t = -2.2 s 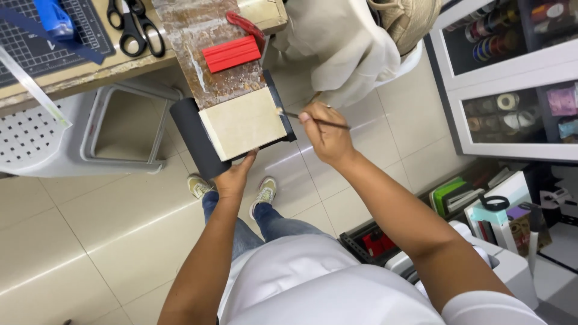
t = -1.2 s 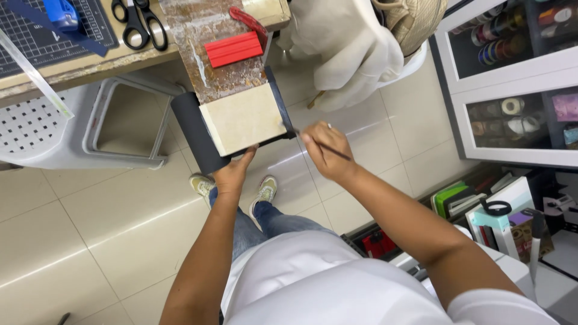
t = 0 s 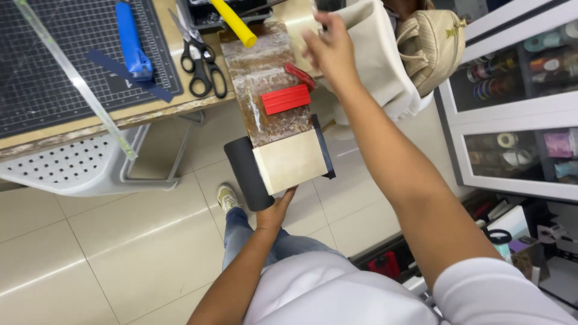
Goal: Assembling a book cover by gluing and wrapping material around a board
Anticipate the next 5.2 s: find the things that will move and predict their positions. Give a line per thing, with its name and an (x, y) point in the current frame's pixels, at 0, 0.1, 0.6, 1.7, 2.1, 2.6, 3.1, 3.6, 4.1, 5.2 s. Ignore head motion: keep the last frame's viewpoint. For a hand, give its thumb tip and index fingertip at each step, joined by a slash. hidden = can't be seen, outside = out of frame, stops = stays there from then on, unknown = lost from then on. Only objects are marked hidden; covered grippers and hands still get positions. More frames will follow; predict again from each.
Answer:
black cover sheet: (247, 174) (246, 171) (249, 169) (250, 185) (229, 197) (334, 171) (329, 157) (321, 151) (321, 152) (316, 154)
left hand: (274, 180)/(278, 170) (272, 180)/(271, 168) (295, 185)/(273, 169) (275, 207)/(261, 196) (224, 211)/(239, 188) (391, 234)/(369, 174) (285, 189)/(272, 171) (259, 180)/(258, 170) (261, 178)/(262, 170) (268, 175)/(259, 173)
right hand: (304, 34)/(311, 24) (329, 91)/(329, 90) (335, 146)/(321, 135) (328, 197)/(317, 184) (263, 241)/(260, 203) (436, 151)/(358, 146) (369, 150)/(370, 143) (360, 144)/(365, 138) (357, 145)/(360, 139) (362, 144)/(366, 141)

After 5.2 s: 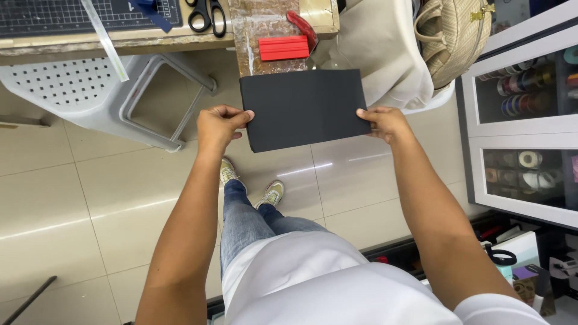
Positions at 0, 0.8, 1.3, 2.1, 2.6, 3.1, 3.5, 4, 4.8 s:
red plastic squeegee: (284, 48) (274, 46) (244, 100) (246, 131) (237, 82) (276, 106) (243, 105) (283, 91) (267, 121)
black cover sheet: (305, 110) (278, 115) (277, 104) (279, 104) (278, 101) (271, 106) (275, 109) (268, 106) (278, 104)
left hand: (251, 116)/(243, 114) (257, 112)/(233, 106) (253, 95)/(235, 94) (256, 87)/(236, 85) (220, 53)/(233, 86) (242, 115)/(239, 111) (248, 83)/(238, 93) (240, 136)/(238, 112) (242, 120)/(239, 113)
right hand: (357, 113)/(363, 112) (279, 53)/(273, 43) (246, 104)/(242, 94) (248, 131)/(246, 125) (240, 88)/(236, 78) (275, 117)/(278, 103) (246, 105)/(243, 96) (276, 102)/(288, 83) (266, 132)/(277, 115)

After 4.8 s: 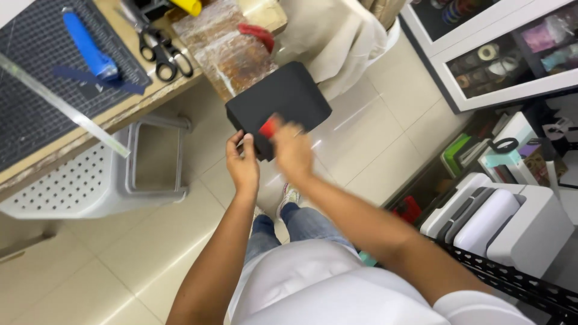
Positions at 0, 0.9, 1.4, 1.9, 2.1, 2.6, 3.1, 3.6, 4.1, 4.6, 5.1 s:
red plastic squeegee: (272, 127) (309, 116) (352, 122) (323, 111) (297, 82) (292, 70) (321, 109) (293, 87) (303, 117) (275, 120) (244, 108)
black cover sheet: (277, 107) (283, 110) (289, 104) (293, 99) (295, 106) (295, 102) (284, 109) (285, 110) (286, 109) (287, 110) (285, 113)
left hand: (250, 137)/(243, 133) (252, 137)/(238, 128) (299, 106)/(312, 96) (301, 104)/(291, 77) (300, 133)/(280, 108) (302, 133)/(281, 107) (308, 130)/(292, 103) (303, 136)/(282, 106) (298, 140)/(263, 111) (302, 140)/(238, 127) (298, 142)/(237, 129)
right hand: (277, 136)/(279, 118) (310, 125)/(313, 117) (350, 126)/(354, 117) (328, 109)/(321, 105) (306, 82)/(299, 75) (301, 77)/(294, 70) (321, 109)/(313, 96) (301, 90)/(292, 84) (307, 108)/(299, 105) (283, 115)/(273, 114) (255, 107)/(246, 105)

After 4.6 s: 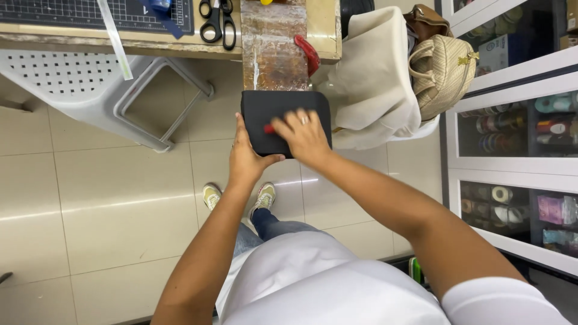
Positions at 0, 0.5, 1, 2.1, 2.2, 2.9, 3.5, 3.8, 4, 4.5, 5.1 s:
red plastic squeegee: (273, 128) (252, 100) (258, 96) (305, 123) (274, 130) (274, 139) (309, 143) (294, 141) (247, 142) (296, 143) (254, 147)
left hand: (285, 160)/(236, 114) (281, 159)/(235, 115) (281, 159)/(234, 114) (277, 159)/(235, 117) (269, 158)/(235, 118) (265, 157)/(237, 117) (241, 157)/(241, 120) (236, 143)/(243, 120) (235, 141)/(242, 120) (259, 157)/(236, 119) (266, 157)/(239, 117)
right hand: (282, 128)/(274, 121) (262, 106)/(255, 98) (265, 101)/(263, 92) (302, 131)/(308, 115) (274, 141)/(280, 124) (271, 148)/(283, 134) (298, 148)/(312, 138) (285, 148)/(298, 136) (257, 150)/(267, 136) (297, 151)/(306, 140) (265, 154)/(270, 137)

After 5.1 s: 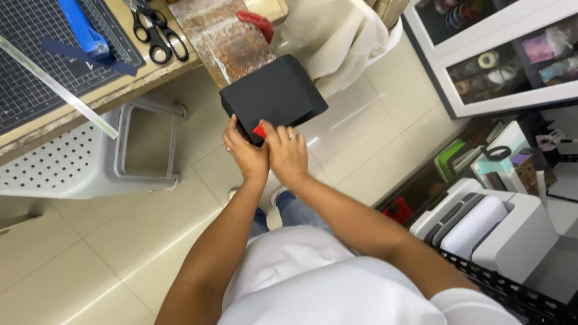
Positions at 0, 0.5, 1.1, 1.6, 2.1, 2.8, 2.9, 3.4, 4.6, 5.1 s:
red plastic squeegee: (262, 131) (308, 100) (256, 128) (279, 110) (253, 142) (244, 94) (259, 122) (311, 123) (289, 44) (292, 85)
black cover sheet: (272, 98) (267, 99) (271, 95) (267, 100) (269, 96) (267, 100) (267, 99) (255, 100) (264, 95) (263, 106)
left hand: (276, 135)/(234, 112) (276, 135)/(233, 114) (270, 138)/(234, 118) (269, 140)/(233, 120) (266, 140)/(235, 121) (232, 129)/(228, 131) (232, 123)/(229, 129) (260, 125)/(213, 109) (295, 129)/(285, 96) (256, 135)/(231, 126)
right hand: (275, 132)/(271, 115) (306, 110)/(308, 93) (271, 132)/(268, 114) (279, 124)/(278, 108) (265, 142)/(258, 133) (244, 102)/(242, 85) (252, 125)/(251, 108) (298, 120)/(297, 97) (289, 49)/(292, 34) (287, 90)/(280, 98)

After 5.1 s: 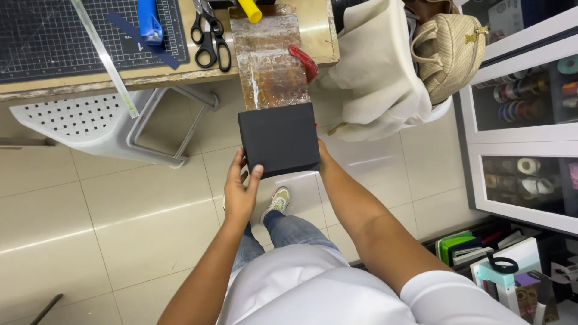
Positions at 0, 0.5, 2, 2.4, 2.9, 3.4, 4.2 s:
red plastic squeegee: (316, 127) (331, 138) (249, 138) (297, 123) (247, 124) (302, 147) (314, 150)
left hand: (257, 168)/(240, 150) (248, 153)/(242, 134) (257, 108)/(241, 116) (229, 115)/(239, 125) (241, 148)/(248, 143) (244, 152)/(250, 145) (243, 153)/(248, 144)
right hand: (309, 131)/(301, 135) (316, 134)/(324, 139) (256, 144)/(254, 138) (290, 133)/(300, 120) (254, 131)/(261, 115) (296, 157)/(307, 144) (303, 158)/(313, 150)

